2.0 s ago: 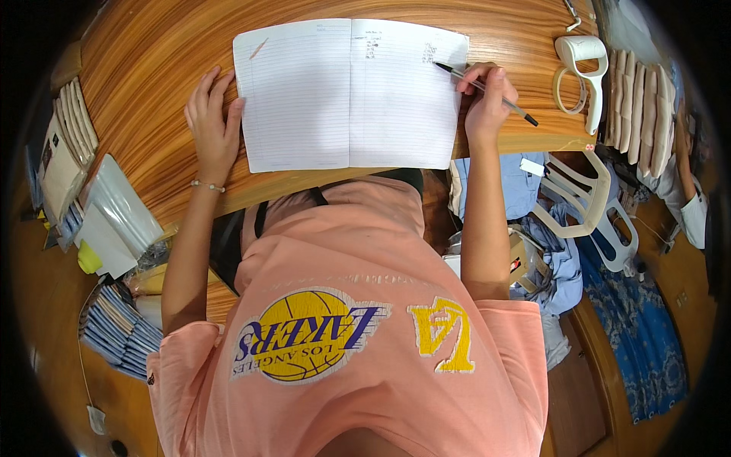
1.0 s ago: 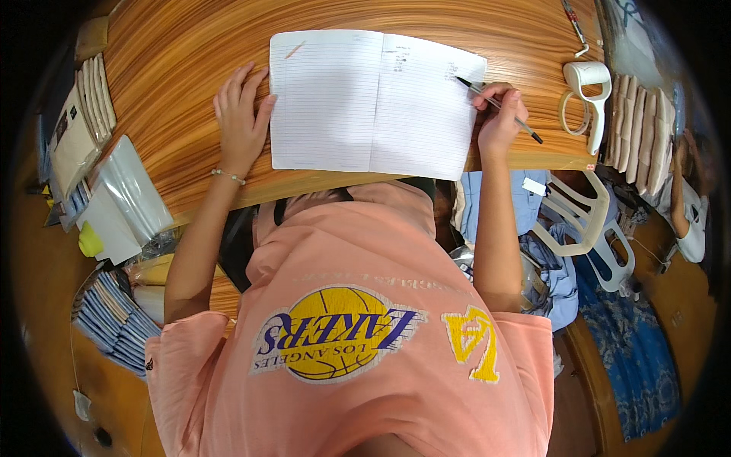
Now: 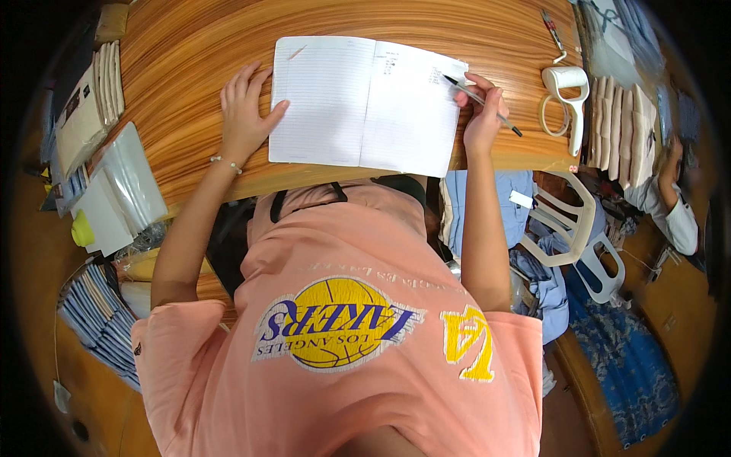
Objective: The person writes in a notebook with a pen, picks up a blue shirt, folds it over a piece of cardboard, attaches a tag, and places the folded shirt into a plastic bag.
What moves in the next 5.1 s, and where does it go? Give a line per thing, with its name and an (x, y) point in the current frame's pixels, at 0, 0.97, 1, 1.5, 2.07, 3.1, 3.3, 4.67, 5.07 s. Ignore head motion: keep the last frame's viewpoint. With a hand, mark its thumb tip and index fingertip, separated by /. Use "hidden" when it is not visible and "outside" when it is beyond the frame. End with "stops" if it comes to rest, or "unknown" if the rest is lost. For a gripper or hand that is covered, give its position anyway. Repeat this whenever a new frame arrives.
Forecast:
orange-covered lined notebook: (368, 105) (368, 105) (368, 105) (368, 105) (368, 105) (408, 106) (419, 107) (374, 80) (350, 104)
black ballpoint pen: (482, 105) (489, 95) (488, 95) (487, 94) (440, 93) hidden hidden hidden (359, 103)
left hand: (284, 97)/(270, 67) (287, 89)/(275, 63) (287, 90)/(275, 64) (287, 87)/(273, 62) (287, 86)/(275, 61) (341, 26)/(369, 27) (426, 132)/(438, 91) (303, 61)/(354, 65) (285, 64)/(352, 67)
right hand: (502, 87)/(467, 76) (509, 80)/(471, 76) (509, 80)/(471, 76) (504, 78)/(469, 74) (428, 58)/(439, 60) (390, 111)/(400, 89) (480, 150)/(489, 146) (415, 137)/(415, 112) (376, 141)/(372, 122)

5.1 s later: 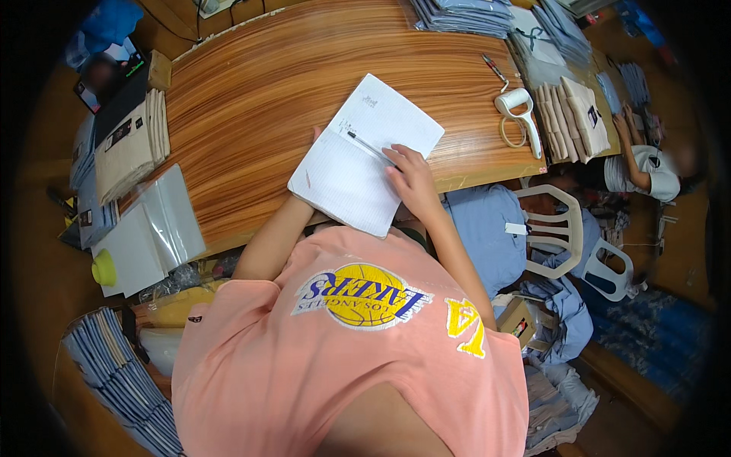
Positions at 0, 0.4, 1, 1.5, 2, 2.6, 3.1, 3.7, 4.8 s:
orange-covered lined notebook: (365, 152) (367, 154) (568, 40) (564, 31) (543, 13) (547, 17) (532, 22) (523, 16) (363, 119)
black ballpoint pen: (372, 150) (384, 146) hidden hidden (445, 301) (435, 319) hidden hidden (450, 293)
left hand: (316, 125)/(361, 127) (331, 137)/(343, 138) (575, 17)/(574, 14) (574, 2)/(568, 1) outside outside outside outside (344, 77)/(356, 59)
right hand: (388, 176)/(383, 162) (402, 162)/(395, 144) (475, 266)/(476, 264) (417, 332)/(416, 327) (441, 309)/(443, 302) (428, 323)/(429, 316) (437, 319)/(437, 312) (442, 313)/(442, 306) (450, 296)/(448, 289)

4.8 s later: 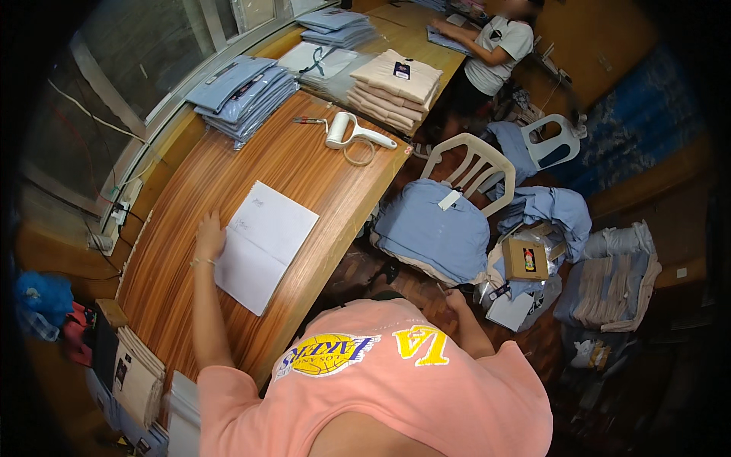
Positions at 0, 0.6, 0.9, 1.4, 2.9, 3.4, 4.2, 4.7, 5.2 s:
orange-covered lined notebook: (262, 246) (272, 265) (275, 263) (286, 255) (127, 278) (124, 284) stops
black ballpoint pen: (445, 292) (344, 274) (269, 258) hidden hidden hidden hidden hidden hidden
left hand: (223, 232)/(219, 212) (255, 286)/(240, 270) (222, 305)/(220, 300) (293, 248)/(281, 232) (129, 287)/(118, 292) (265, 214)/(240, 200) (427, 231)/(426, 222) (409, 200)/(411, 193) (381, 208)/(380, 208)
right hand: (447, 295)/(442, 292) (311, 257)/(300, 243) (280, 277)/(271, 259) (320, 244)/(314, 234) (449, 324)/(452, 319) (448, 293)/(449, 289) (469, 294)/(467, 294) (471, 232)/(474, 228) (469, 235)/(472, 232)

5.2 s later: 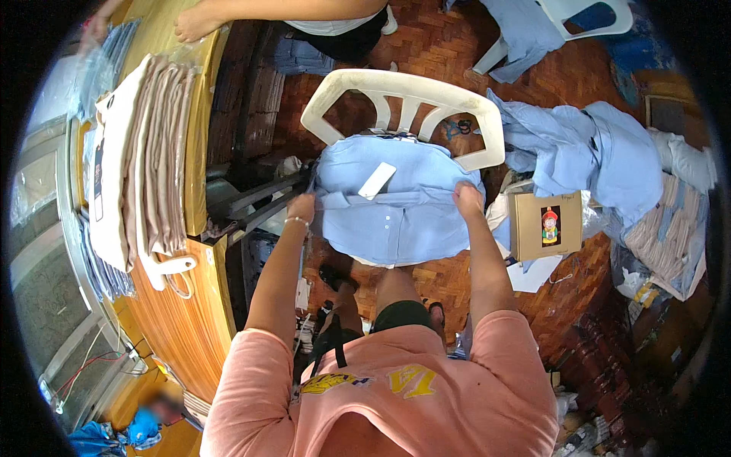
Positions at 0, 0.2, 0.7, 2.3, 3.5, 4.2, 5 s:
light blue shirt: (391, 214) (390, 219) (517, 450) outside (203, 351) (220, 336) (210, 356)
left hand: (309, 206)/(310, 203) (311, 231)/(311, 224) (158, 286)/(149, 280) (98, 448)/(94, 447) (245, 401)/(237, 403) (200, 381)/(202, 383) (241, 400)/(232, 401)
right hand: (454, 194)/(458, 188) (466, 207)/(469, 203) (613, 409)/(619, 406) unknown

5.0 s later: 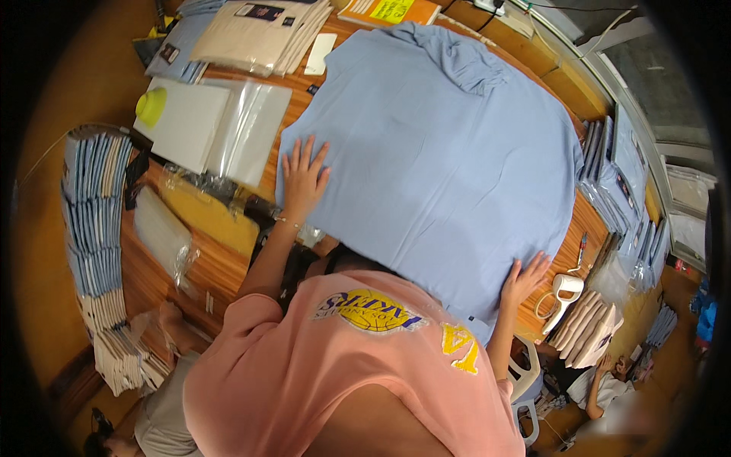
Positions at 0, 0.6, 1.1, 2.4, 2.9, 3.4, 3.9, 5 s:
cardboard sheet: (183, 123) (183, 123) (183, 123) (181, 121) (188, 118) (325, 103) (401, 149) (364, 132)
left hand: (327, 166)/(324, 143) (333, 161)/(333, 145) (347, 151)/(347, 148) (209, 146)/(197, 133) (197, 141)/(196, 137) (237, 146)/(250, 131) (334, 96)/(335, 80) (347, 182)/(349, 156)
right hand: (520, 259)/(543, 251) (518, 266)/(540, 260) (515, 275)/(536, 269) (534, 270)/(557, 265) (447, 218)/(455, 195) (427, 189)/(441, 151) (454, 192)/(452, 184) (402, 182)/(419, 153)

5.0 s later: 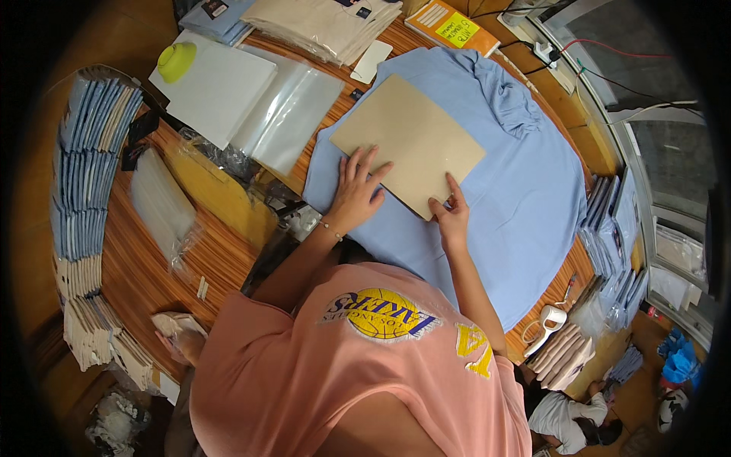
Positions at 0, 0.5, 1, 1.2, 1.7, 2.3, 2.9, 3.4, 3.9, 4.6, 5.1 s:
light blue shirt: (468, 183) (468, 183) (468, 183) (468, 183) (468, 183) (457, 188) (448, 197) (460, 167) (467, 172) (444, 200) (441, 189)
cardboard sheet: (408, 144) (403, 146) (405, 142) (404, 143) (403, 141) (401, 142) (401, 142) (401, 142) (401, 142) (349, 144) (351, 132)
left hand: (381, 189)/(390, 165) (380, 188)/(387, 164) (380, 188)/(385, 159) (380, 188)/(384, 158) (380, 188)/(381, 160) (347, 245)/(348, 250) (320, 218)/(324, 208) (461, 167)/(476, 154) (459, 160)/(466, 151) (426, 208)/(435, 197) (382, 160)/(377, 139)
right hand: (433, 200)/(452, 175) (431, 201)/(443, 176) (430, 198)/(443, 173) (430, 197)/(444, 173) (430, 196)/(443, 171) (500, 316)/(513, 313) (506, 329)/(515, 323) (543, 292)/(546, 280) (553, 275)/(551, 279) (497, 302)/(518, 296) (439, 74)/(453, 78)

